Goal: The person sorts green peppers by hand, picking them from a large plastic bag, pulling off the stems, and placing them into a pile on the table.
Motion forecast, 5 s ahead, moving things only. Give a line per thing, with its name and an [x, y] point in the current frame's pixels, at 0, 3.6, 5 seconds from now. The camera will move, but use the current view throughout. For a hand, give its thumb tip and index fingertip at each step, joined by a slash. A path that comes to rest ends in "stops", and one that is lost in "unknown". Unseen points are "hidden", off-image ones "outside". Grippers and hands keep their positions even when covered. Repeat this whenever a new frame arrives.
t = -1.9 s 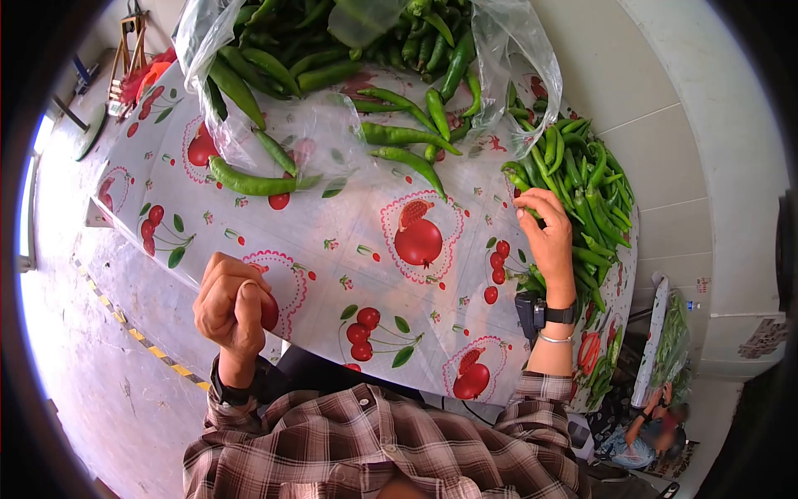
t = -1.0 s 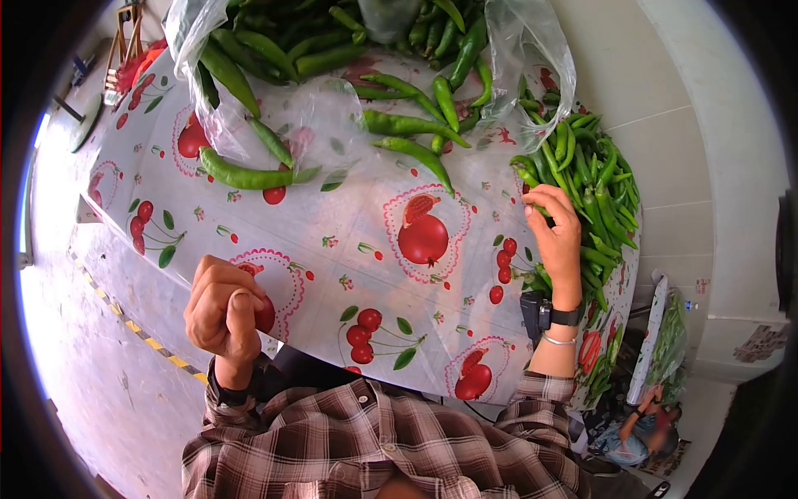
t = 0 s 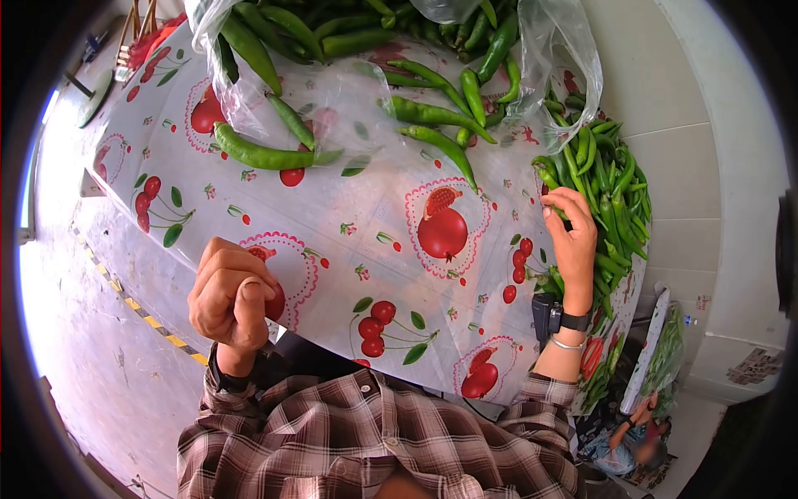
left hand: [257, 275]/[261, 288] [253, 281]/[259, 293] [397, 262]/[366, 277]
right hand: [550, 213]/[549, 203] [549, 212]/[547, 201] [580, 210]/[574, 199]

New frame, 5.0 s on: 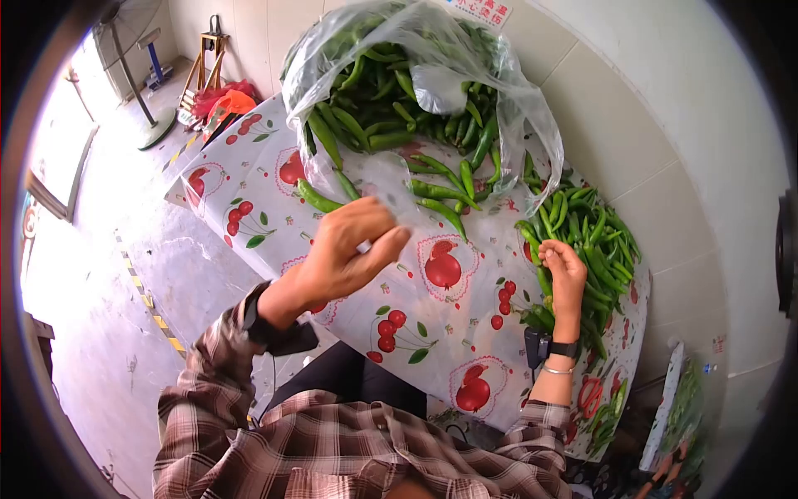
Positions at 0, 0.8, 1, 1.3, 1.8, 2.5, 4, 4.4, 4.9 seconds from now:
handful of green peppers: hidden hidden [471, 124] [468, 121] [472, 124] [449, 180] [447, 203] stops
slender green pepper: hidden hidden hidden hidden hidden [461, 146] [485, 195] [485, 195] [493, 211]
left hand: [402, 237]/[387, 248] [428, 161]/[416, 194] [423, 159]/[413, 190] [418, 155]/[409, 184] [414, 150]/[406, 182] stops
right hand: [548, 251]/[543, 244] [473, 112]/[494, 95] [453, 87]/[483, 73] [454, 97]/[482, 67] [462, 119]/[471, 81] [467, 201]/[455, 158] [507, 275]/[514, 248] [500, 227]/[510, 199] [503, 242]/[506, 215]

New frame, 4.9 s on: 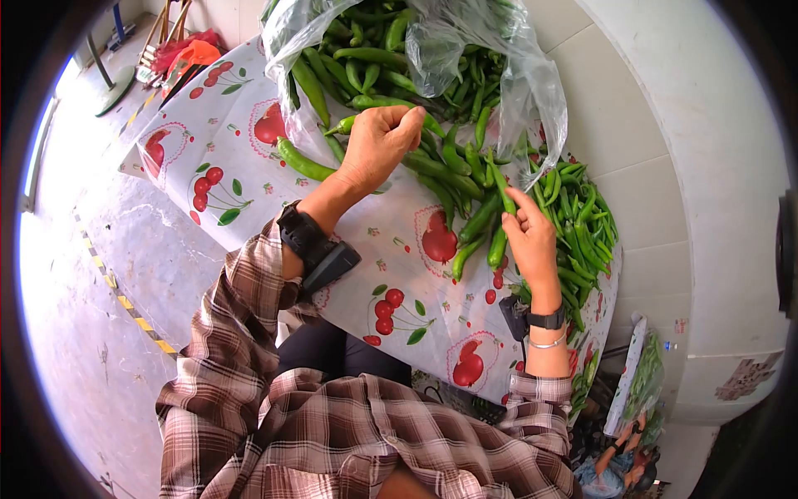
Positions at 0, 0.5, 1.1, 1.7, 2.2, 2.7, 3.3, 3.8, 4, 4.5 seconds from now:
left hand: [423, 111]/[409, 145] [423, 112]/[408, 145] [425, 114]/[411, 147] [427, 117]/[410, 150] [433, 126]/[414, 156] [433, 133]/[413, 158] [436, 140]/[415, 162] [438, 149]/[412, 163] stops
right hand: [504, 218]/[509, 190] [510, 240]/[507, 205] [498, 245]/[484, 204] [496, 244]/[481, 206] [490, 244]/[480, 204] [490, 244]/[482, 205] stops

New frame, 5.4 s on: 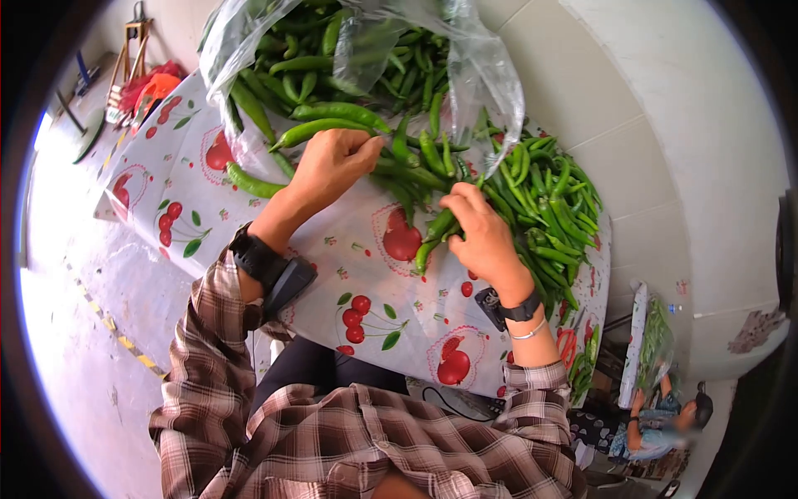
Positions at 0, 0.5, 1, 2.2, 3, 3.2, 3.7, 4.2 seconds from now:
long curved light green pepper: [429, 247] [445, 250] [578, 194] hidden hidden hidden hidden hidden
thick dark green pepper: [441, 223] [458, 232] [512, 296] hidden hidden hidden hidden hidden
right hand: [459, 234]/[446, 205] [463, 246]/[454, 227] [586, 210]/[592, 195] [460, 231]/[462, 203] [459, 232]/[459, 208] unknown

